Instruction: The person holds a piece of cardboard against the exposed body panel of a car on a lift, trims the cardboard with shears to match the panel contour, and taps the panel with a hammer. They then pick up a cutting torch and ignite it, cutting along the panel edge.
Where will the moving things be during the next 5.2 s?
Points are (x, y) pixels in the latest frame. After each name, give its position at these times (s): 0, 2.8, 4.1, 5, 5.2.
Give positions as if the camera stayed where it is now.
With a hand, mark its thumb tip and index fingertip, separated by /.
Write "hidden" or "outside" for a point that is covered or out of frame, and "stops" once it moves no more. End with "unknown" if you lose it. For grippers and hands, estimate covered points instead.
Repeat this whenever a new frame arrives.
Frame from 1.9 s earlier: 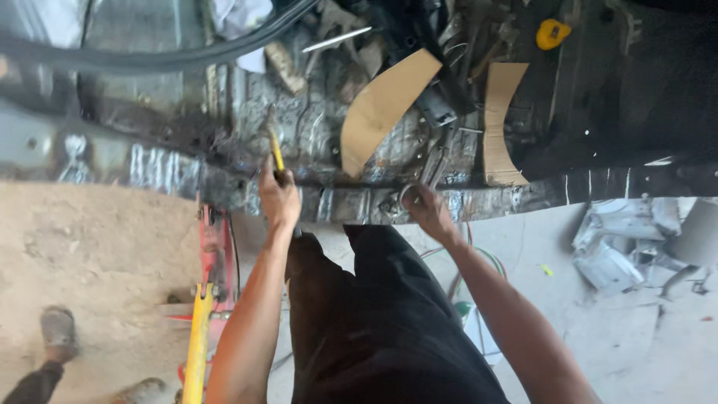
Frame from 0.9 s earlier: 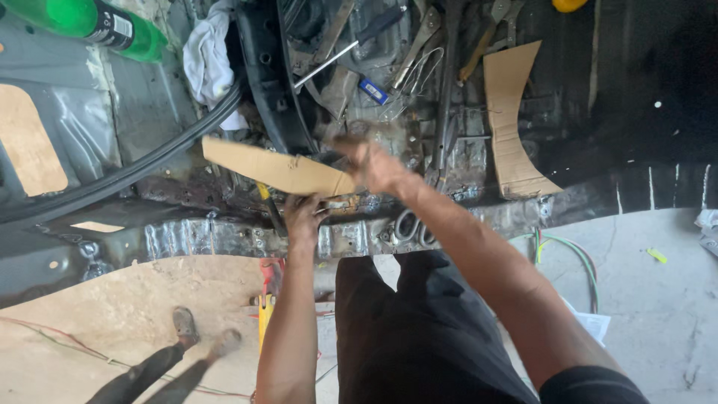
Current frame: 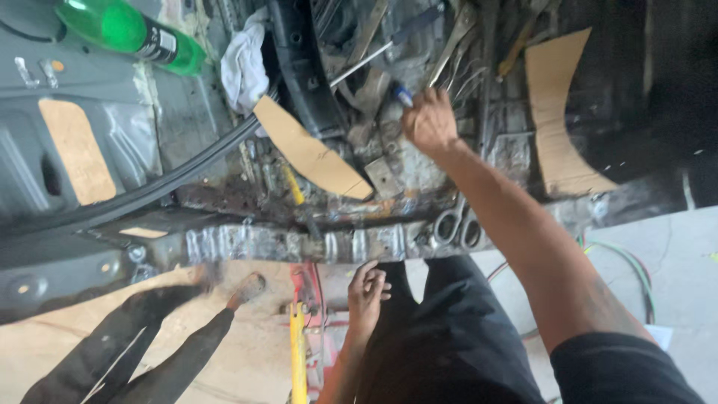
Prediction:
blue lighter: (403, 95) hidden (393, 368) (366, 345) (352, 343)
brass gas torch with hoses: hidden (551, 269) (473, 325) (334, 296) (309, 291)
left hand: (382, 277)/(376, 262) (352, 205)/(344, 189) (410, 363)/(408, 350) (354, 327)/(358, 317) (338, 327)/(341, 321)
right hand: (400, 109)/(410, 102) (549, 310)/(561, 306) outside/(454, 358) (353, 331)/(337, 296) (340, 326)/(322, 298)

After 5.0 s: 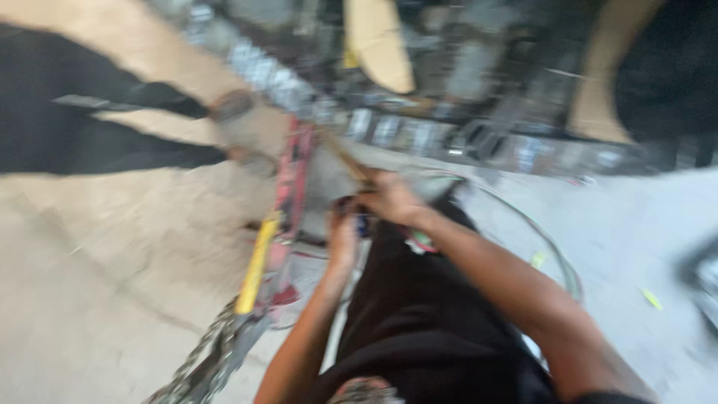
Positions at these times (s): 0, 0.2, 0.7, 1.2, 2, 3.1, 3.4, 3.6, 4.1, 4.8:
blue lighter: (361, 223) (343, 224) (409, 242) (388, 197) (397, 203) (448, 222) (393, 202) (366, 197) (372, 188) (383, 182)
brass gas torch with hoses: (350, 164) (325, 155) (496, 173) (626, 235) (640, 229) (492, 182) (448, 181) (486, 199) (535, 209) (539, 223)
left hand: (355, 204)/(360, 200) (337, 205)/(340, 203) (413, 224)/(416, 223) (400, 189)/(400, 191) (411, 207)/(409, 210) (446, 194)/(454, 190) (385, 182)/(385, 175) (357, 191)/(362, 181) (346, 187)/(378, 181) (371, 176)/(390, 180)
right hand: (356, 203)/(351, 167) (342, 199)/(333, 170) (495, 225)/(516, 178) (575, 256)/(621, 253) (574, 256)/(626, 247) (530, 243)/(517, 196) (515, 231)/(477, 191) (559, 242)/(532, 215) (617, 255)/(574, 214) (612, 272)/(570, 228)

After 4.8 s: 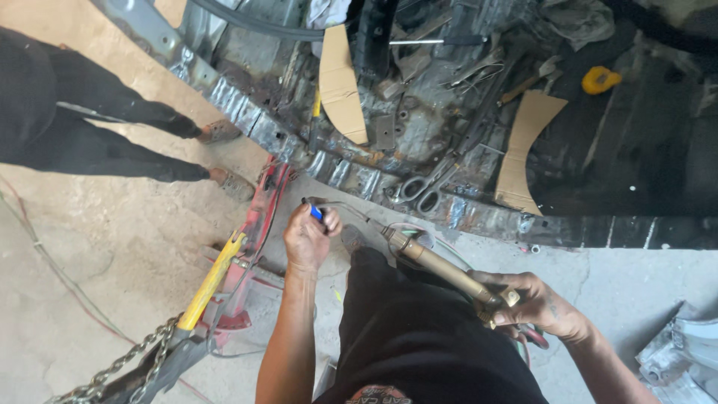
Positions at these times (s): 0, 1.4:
brass gas torch with hoses: (443, 269) (505, 314)
left hand: (305, 206)/(323, 213) (460, 100)/(470, 48)
right hand: (493, 319)/(468, 277) (449, 338)/(478, 345)

